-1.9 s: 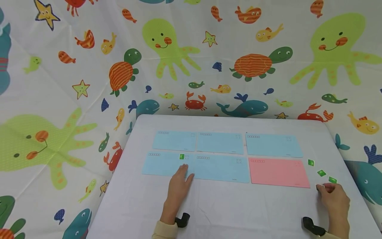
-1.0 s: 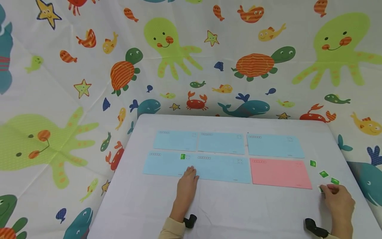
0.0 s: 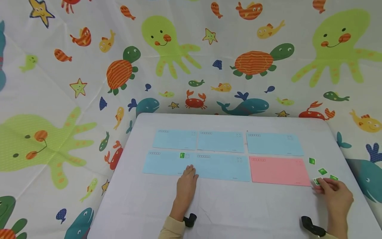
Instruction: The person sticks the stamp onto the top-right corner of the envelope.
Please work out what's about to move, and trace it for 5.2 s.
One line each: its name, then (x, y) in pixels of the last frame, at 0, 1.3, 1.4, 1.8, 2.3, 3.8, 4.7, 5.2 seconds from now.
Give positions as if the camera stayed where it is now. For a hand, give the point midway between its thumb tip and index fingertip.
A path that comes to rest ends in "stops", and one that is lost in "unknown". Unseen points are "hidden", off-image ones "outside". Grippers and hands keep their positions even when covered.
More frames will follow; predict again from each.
green postage stamp: (316, 181) (307, 173) (307, 173) (303, 169) (294, 161) (275, 154) (261, 153) (254, 153)
right hand: (323, 179) (311, 174) (310, 173) (306, 168) (297, 161) (277, 153) (262, 152) (255, 152)

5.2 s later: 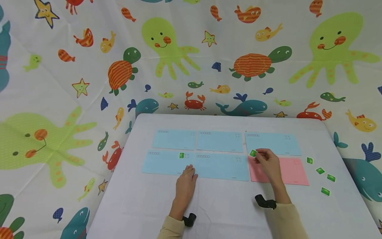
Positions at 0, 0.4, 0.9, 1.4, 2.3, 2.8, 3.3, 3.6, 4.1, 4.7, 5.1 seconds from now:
green postage stamp: (253, 153) (249, 154) (243, 155) (237, 158) (234, 159) stops
right hand: (254, 152) (249, 153) (242, 154) (237, 156) (233, 158) (233, 158) stops

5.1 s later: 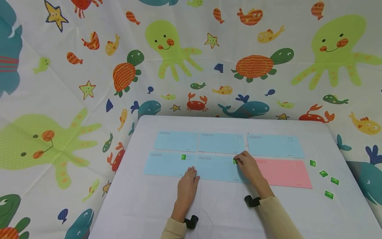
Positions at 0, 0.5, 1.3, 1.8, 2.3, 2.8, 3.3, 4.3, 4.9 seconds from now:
left hand: (194, 175) (194, 175) (195, 175) (194, 175) (194, 175) (194, 175) (194, 175) (195, 173) (204, 171)
right hand: (233, 161) (238, 157) (246, 160) (254, 162) (268, 166) (285, 169) (304, 173) (324, 182) (329, 185)

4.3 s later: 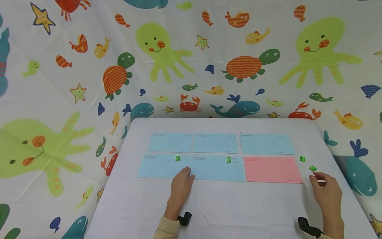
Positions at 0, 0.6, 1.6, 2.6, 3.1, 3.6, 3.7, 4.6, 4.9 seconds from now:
left hand: (189, 174) (198, 171) (212, 174) (225, 175) (230, 175) (235, 173) (236, 173) (245, 175) (246, 177)
right hand: (313, 176) (317, 179) (321, 187) (315, 190) (317, 192) stops

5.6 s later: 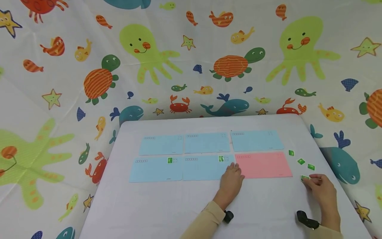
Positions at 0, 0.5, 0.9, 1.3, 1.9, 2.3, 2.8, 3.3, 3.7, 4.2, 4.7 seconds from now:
green postage stamp: (305, 178) (303, 172) (300, 167) (298, 164) (294, 160) (288, 156) (281, 153) (276, 155) stops
right hand: (307, 179) (306, 171) (304, 165) (301, 162) (295, 159) (289, 155) (283, 153) (277, 154) (276, 156) stops

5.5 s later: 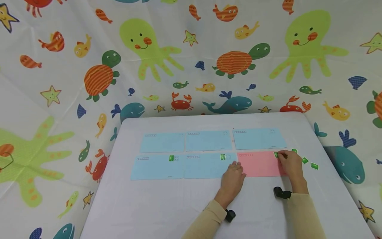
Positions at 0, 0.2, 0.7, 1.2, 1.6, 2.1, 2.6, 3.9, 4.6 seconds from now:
left hand: (241, 172) (241, 172) (241, 172) (241, 172) (241, 171) (241, 172) (241, 172) (239, 159) (238, 149)

